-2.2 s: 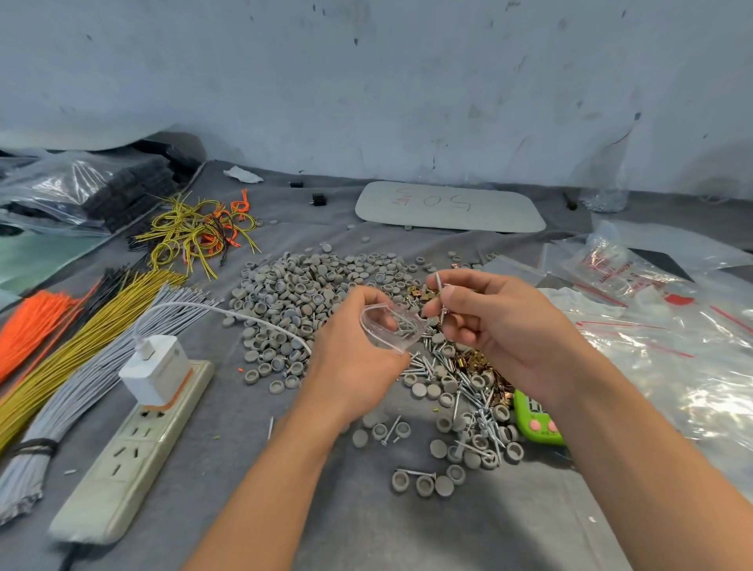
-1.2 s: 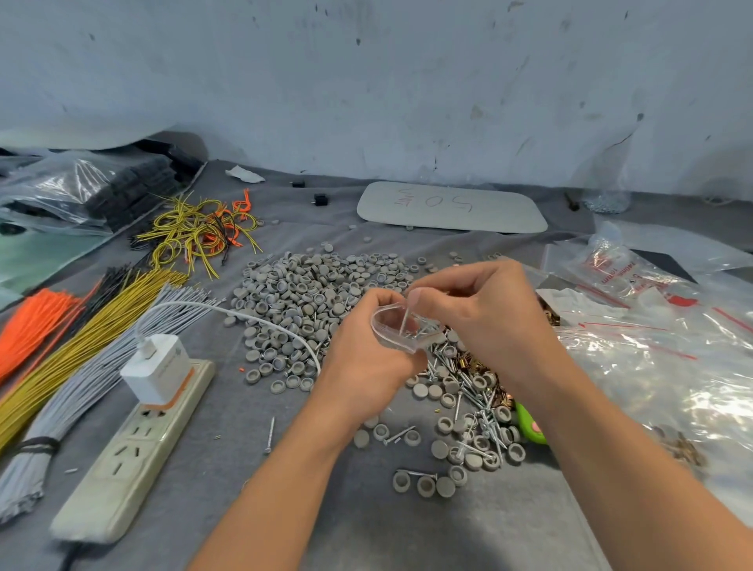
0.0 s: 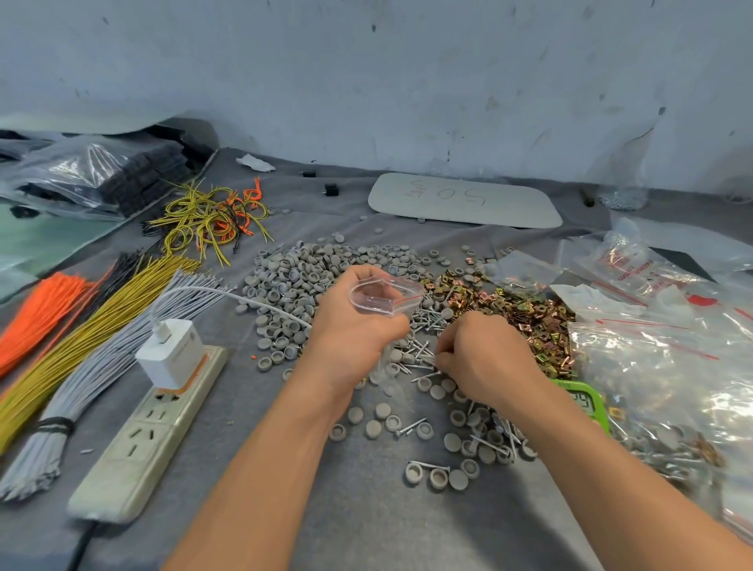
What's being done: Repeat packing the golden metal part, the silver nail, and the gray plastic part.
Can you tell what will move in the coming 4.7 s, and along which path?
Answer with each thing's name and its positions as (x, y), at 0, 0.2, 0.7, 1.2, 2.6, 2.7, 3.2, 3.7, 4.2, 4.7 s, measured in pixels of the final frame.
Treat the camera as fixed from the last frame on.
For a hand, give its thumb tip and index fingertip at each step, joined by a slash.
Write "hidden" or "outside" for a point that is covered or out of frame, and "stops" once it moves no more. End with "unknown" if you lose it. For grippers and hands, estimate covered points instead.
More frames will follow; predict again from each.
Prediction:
small clear zip bag: (386, 320) (391, 312) (404, 312) (426, 329) (443, 327) (439, 315) (458, 343) (487, 388) stops
silver nail: (433, 357) (451, 294) (426, 293) hidden hidden hidden hidden hidden hidden hidden
tangled golden metal clips: hidden hidden hidden hidden hidden hidden hidden (531, 326) (477, 329) (466, 331)
left hand: (404, 331)/(396, 290) (408, 335)/(401, 292) (428, 333)/(406, 284) (422, 306)/(408, 274) (459, 352)/(448, 310) (449, 333)/(436, 309) (481, 382)/(439, 322) (514, 373)/(489, 290) (475, 344)/(482, 310) (465, 343)/(476, 310)
right hand: (441, 351)/(439, 362) (454, 295)/(446, 303) (430, 281)/(434, 303) (448, 301)/(449, 309) (429, 312)/(429, 318) (438, 295)/(430, 305) (517, 349)/(500, 328) (532, 317)/(525, 317) (477, 348)/(478, 328) (466, 345)/(465, 330)

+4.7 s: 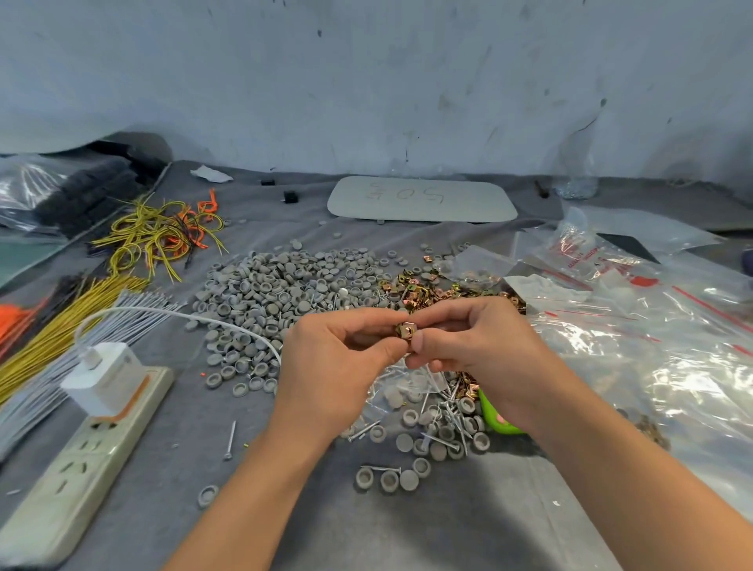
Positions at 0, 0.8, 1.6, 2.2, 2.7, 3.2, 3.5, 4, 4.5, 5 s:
tangled golden metal clips: (406, 331) (404, 341) (408, 327) (397, 341) (406, 334) (398, 337) (392, 336) (397, 331) (388, 326) (379, 318)
left hand: (407, 343)/(411, 309) (398, 350)/(411, 330) (412, 341)/(409, 316) (416, 355)/(409, 341) (403, 344)/(405, 331) (389, 340)/(391, 342) (391, 344)/(389, 344) (396, 343)/(404, 328) (388, 334)/(395, 317) (373, 329)/(383, 310)
right hand: (408, 345)/(405, 330) (407, 346)/(404, 341) (408, 346)/(409, 345) (396, 352)/(393, 346) (407, 340)/(402, 340) (402, 342)/(402, 339) (403, 335)/(398, 336) (408, 335)/(393, 335) (393, 328)/(383, 335) (380, 322)/(369, 324)

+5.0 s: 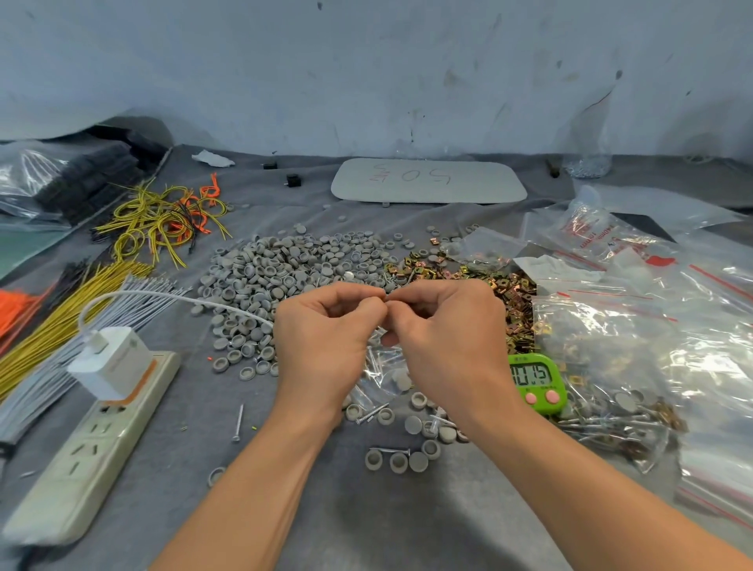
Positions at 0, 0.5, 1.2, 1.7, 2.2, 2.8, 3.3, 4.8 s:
tangled golden metal clips: (386, 299) (384, 300) (395, 328) (399, 319) (393, 329) (402, 341) (399, 357) (403, 331)
left hand: (380, 310)/(391, 290) (381, 304)/(388, 285) (399, 337)/(406, 315) (391, 322)/(403, 307) (395, 346)/(399, 321) (389, 339)/(409, 326) (399, 352)/(410, 322) (388, 320)/(393, 312)
right hand: (387, 302)/(376, 304) (388, 307)/(376, 309) (397, 340)/(390, 348) (397, 344)/(392, 352) (396, 350)/(395, 361) (408, 366)/(414, 375) (403, 372)/(407, 383) (395, 358)/(410, 338)

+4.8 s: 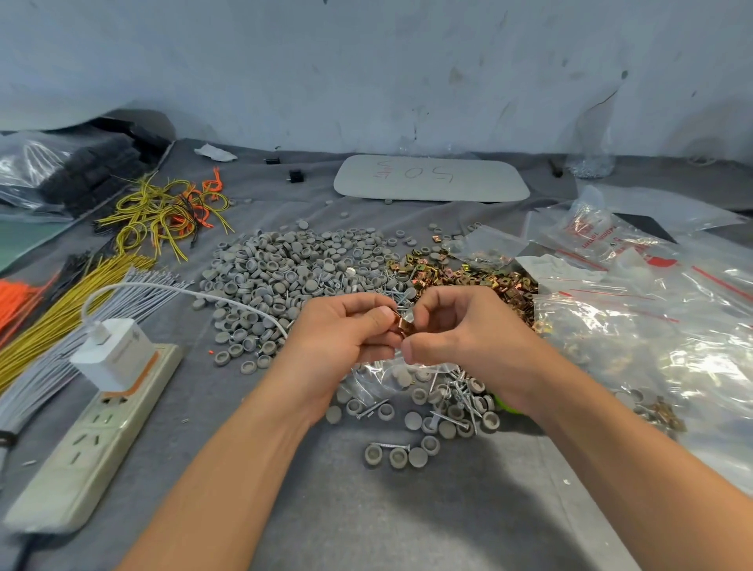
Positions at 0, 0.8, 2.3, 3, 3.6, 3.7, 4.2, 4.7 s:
small clear zip bag: (382, 377) (382, 377) (382, 377) (382, 377) (382, 377) (424, 341) (415, 336) (388, 318)
tangled golden metal clips: (405, 327) hidden (406, 344) (398, 346) (474, 315) (488, 310) (442, 329) hidden
left hand: (390, 316)/(395, 309) (364, 326)/(383, 313) (356, 327)/(391, 286) (362, 365)/(422, 267) (439, 359)/(407, 286) (454, 383)/(411, 286) (434, 358)/(418, 280) (413, 341)/(402, 292)
right hand: (396, 354)/(412, 334) (404, 322)/(401, 325) (420, 312)/(380, 332) (412, 306)/(380, 313) (482, 281)/(442, 298) (483, 288)/(456, 292) (449, 342)/(427, 331) (393, 335)/(375, 318)

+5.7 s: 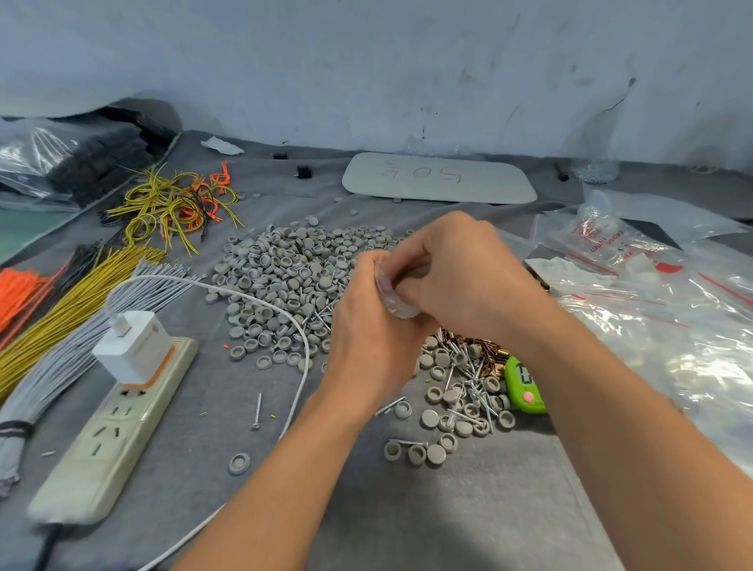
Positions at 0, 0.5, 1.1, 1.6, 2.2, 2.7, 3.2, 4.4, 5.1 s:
small clear zip bag: (394, 294) (399, 305) (434, 362) (434, 362) (434, 362) (434, 362) (413, 342) (397, 298) (409, 336)
golden metal clip: hidden hidden (482, 300) (450, 322) (429, 311) (438, 303) (447, 296) hidden hidden
left hand: (439, 309)/(409, 277) (407, 327)/(403, 293) (466, 338)/(450, 282) (457, 335)/(467, 318) (434, 314)/(443, 311) (431, 303)/(442, 278) (404, 322)/(423, 270) (422, 321)/(412, 277) (393, 311)/(393, 289)
right hand: (397, 285)/(374, 288) (489, 332)/(479, 318) (490, 302)/(475, 301) (450, 326)/(428, 305) (433, 324)/(430, 306) (434, 312)/(422, 310) (455, 306)/(441, 294) (430, 280)/(411, 266) (437, 299)/(441, 303)

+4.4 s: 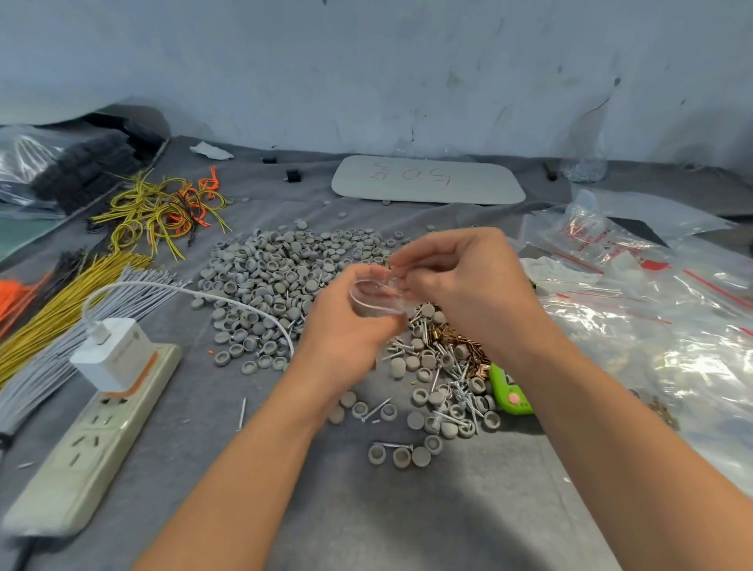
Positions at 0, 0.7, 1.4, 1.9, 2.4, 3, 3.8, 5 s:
small clear zip bag: (379, 300) (392, 339) (392, 339) (390, 354) (392, 354) (392, 337) (387, 290) (639, 373)
left hand: (406, 323)/(395, 279) (377, 314)/(376, 291) (384, 305)/(382, 293) (398, 315)/(396, 305) (394, 308)/(391, 304) (369, 296)/(363, 301) (385, 289)/(365, 278) (622, 391)/(611, 370)
right hand: (412, 282)/(392, 268) (420, 301)/(424, 304) (414, 295)/(417, 305) (395, 314)/(402, 319) (390, 310)/(397, 319) (410, 300)/(405, 289) (408, 294)/(396, 296) (633, 369)/(637, 341)

